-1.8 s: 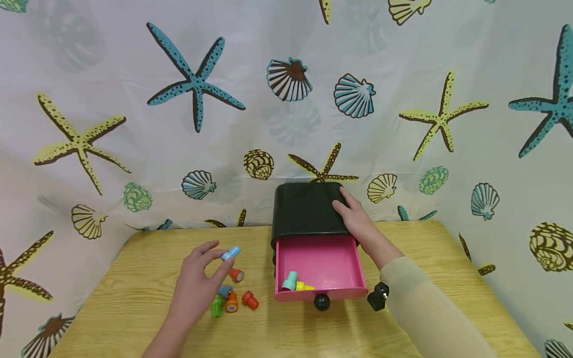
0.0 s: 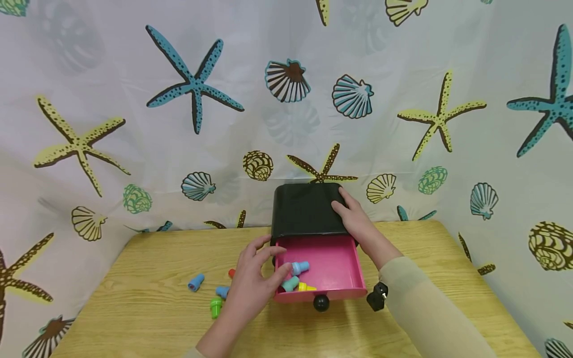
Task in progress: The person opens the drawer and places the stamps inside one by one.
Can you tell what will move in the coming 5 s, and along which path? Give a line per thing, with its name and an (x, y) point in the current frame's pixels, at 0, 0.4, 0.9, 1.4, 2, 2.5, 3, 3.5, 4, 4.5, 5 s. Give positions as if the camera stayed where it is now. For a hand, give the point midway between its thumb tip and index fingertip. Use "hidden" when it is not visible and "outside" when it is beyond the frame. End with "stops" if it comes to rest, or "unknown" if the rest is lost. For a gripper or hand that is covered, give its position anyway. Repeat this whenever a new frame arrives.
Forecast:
left hand: (275, 251) (272, 248) (273, 252) (282, 266) (300, 293) (306, 306) (308, 305) (309, 299) (309, 294) (311, 288) (306, 277)

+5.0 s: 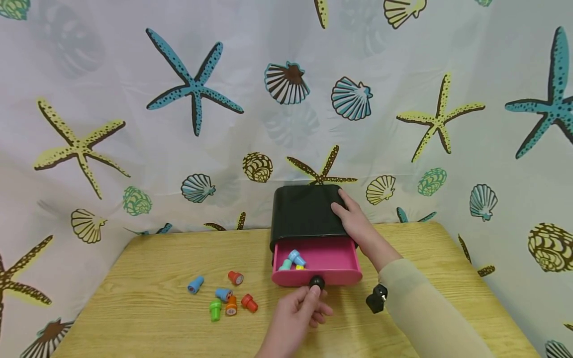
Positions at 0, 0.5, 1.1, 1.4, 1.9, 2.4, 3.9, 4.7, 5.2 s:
pink drawer with black knob: (317, 263) (316, 257) (315, 253) (314, 248) stops
left hand: (306, 279) (304, 267) (304, 255) (304, 251) (304, 248) (304, 248) (303, 265) (301, 261) (300, 261)

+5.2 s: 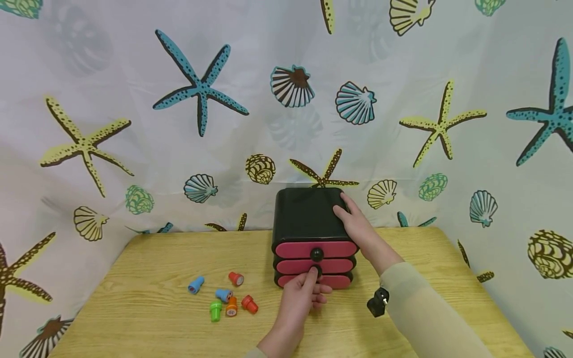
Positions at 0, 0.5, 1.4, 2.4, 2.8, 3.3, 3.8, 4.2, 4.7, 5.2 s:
pink drawer with black knob: (315, 266) (315, 268) (316, 273) (318, 279) (318, 282) (318, 283) (318, 285) (320, 289) stops
left hand: (301, 262) (302, 263) (304, 272) (305, 289) (305, 294) (305, 296) (306, 302) (308, 311) (308, 319) (307, 322)

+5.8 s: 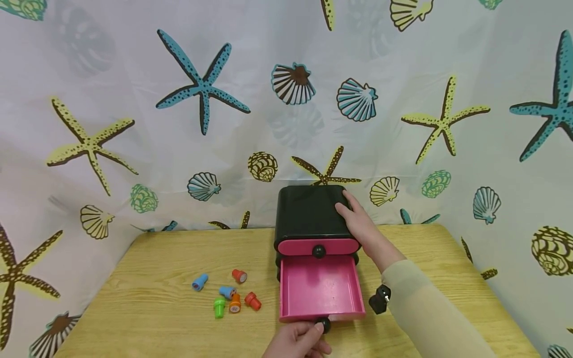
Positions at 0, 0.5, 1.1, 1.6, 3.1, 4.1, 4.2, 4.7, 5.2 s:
red stamp: (252, 300) (252, 300) (252, 300) (252, 300) (252, 300) (252, 299) (252, 299) (256, 287) (280, 278)
left hand: (307, 317) (292, 314) (263, 304) (249, 288) (243, 288) (246, 291) (246, 291) (250, 278) (271, 267)

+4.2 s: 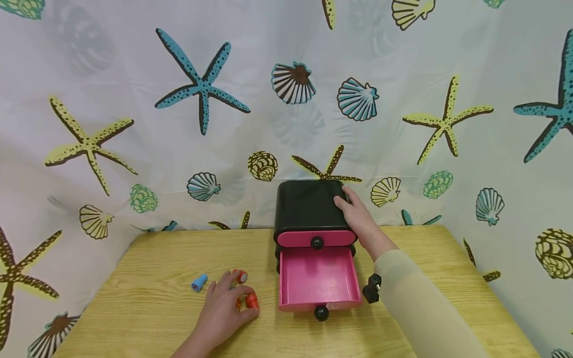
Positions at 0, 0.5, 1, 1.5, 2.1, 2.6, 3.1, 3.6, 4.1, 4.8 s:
red stamp: (252, 300) (256, 288) (279, 279) (298, 278) (299, 278) (299, 277) (304, 298) stops
left hand: (245, 292) (250, 279) (271, 268) (286, 270) unknown

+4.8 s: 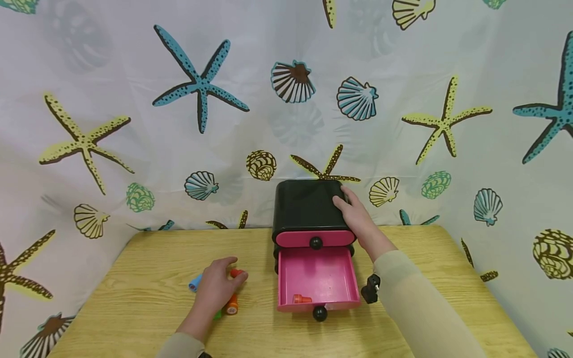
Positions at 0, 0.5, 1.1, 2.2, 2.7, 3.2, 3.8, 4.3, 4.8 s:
red stamp: (237, 274) (237, 273) (237, 272) (249, 260) (272, 261) (295, 267) (306, 271) (307, 271) (326, 297)
left hand: (232, 257) (231, 259) (230, 260) (241, 249) (262, 250) (284, 257) (293, 260) stops

